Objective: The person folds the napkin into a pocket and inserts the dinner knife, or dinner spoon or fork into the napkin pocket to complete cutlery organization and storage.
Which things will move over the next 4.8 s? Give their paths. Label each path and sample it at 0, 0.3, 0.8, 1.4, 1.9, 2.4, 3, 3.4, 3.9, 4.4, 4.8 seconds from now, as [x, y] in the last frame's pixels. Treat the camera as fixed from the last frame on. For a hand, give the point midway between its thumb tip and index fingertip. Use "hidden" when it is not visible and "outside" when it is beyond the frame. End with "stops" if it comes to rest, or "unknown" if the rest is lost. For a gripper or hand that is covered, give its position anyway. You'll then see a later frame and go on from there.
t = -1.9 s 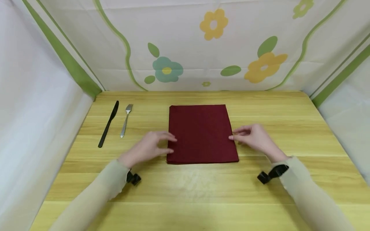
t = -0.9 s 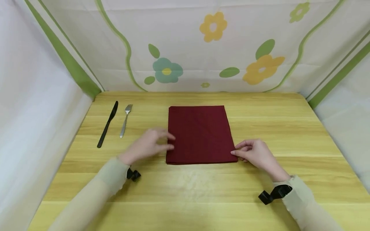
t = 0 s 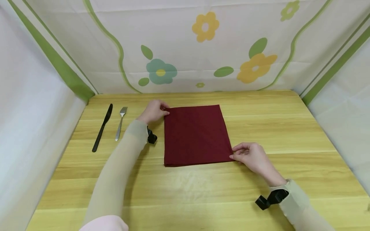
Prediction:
left hand: [169, 111] [166, 116] [160, 139] [168, 161] [164, 109] [169, 109] [169, 108] [172, 153] [169, 157] [169, 151] [169, 151]
right hand: [232, 155] [239, 148] [235, 118] [218, 104] [229, 119] [233, 147] [232, 146] [228, 152] [229, 158] stops

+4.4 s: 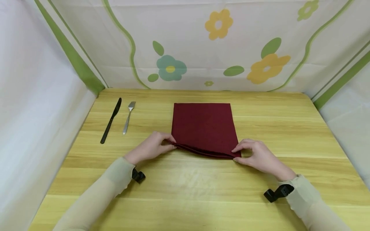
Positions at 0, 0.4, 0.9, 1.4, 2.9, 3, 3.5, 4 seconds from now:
left hand: [176, 148] [175, 148] [173, 142] [174, 125] [175, 123] [175, 123] [173, 119] [179, 140]
right hand: [235, 157] [234, 159] [235, 149] [230, 125] [228, 125] [228, 125] [228, 125] [228, 133]

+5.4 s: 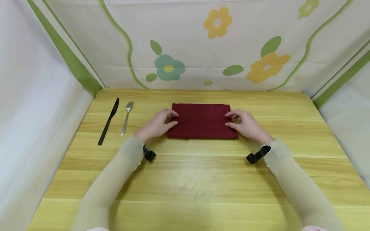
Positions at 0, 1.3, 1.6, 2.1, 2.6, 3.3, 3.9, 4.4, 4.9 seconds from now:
dark red cloth napkin: [202, 121] [203, 132] [203, 132] [202, 131] [203, 131] [202, 131] [203, 131] [203, 139] [203, 142]
left hand: [177, 121] [174, 135] [174, 137] [173, 128] [175, 113] [176, 114] [176, 114] [176, 139] [176, 149]
right hand: [226, 121] [232, 135] [232, 136] [230, 127] [225, 112] [226, 114] [232, 116] [234, 138] [233, 150]

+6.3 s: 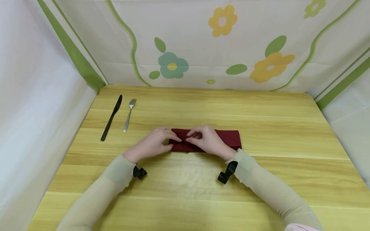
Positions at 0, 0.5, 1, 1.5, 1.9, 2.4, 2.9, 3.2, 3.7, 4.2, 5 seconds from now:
left hand: [176, 145] [176, 148] [175, 146] [174, 146] [174, 146] [173, 146] [173, 146] [173, 147] [175, 144] [181, 145] [191, 150]
right hand: [186, 141] [184, 142] [182, 144] [180, 147] [178, 143] [178, 142] [179, 144] [179, 144] [182, 146] [217, 148] [234, 152]

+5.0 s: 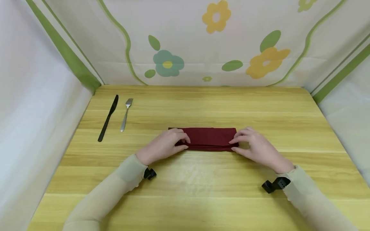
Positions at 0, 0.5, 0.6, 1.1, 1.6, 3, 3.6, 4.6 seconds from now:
left hand: [188, 148] [190, 147] [190, 147] [190, 144] [189, 148] [175, 135] [174, 137] [172, 155]
right hand: [231, 149] [232, 145] [232, 144] [231, 143] [232, 151] [229, 138] [231, 138] [234, 157]

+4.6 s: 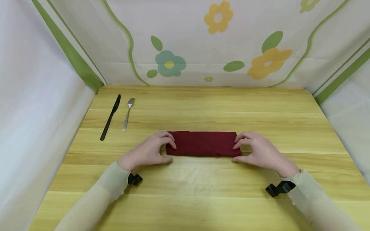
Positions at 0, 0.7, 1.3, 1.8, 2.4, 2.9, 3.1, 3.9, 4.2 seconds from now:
dark red cloth napkin: [204, 144] [204, 143] [209, 141] [211, 138] [212, 133] stops
left hand: [173, 154] [180, 151] [200, 177] [207, 175] [210, 165] [160, 121] [137, 110] [129, 111] [128, 112]
right hand: [235, 157] [231, 135] [219, 111] [219, 122] [217, 118] [218, 149] [218, 150] unknown

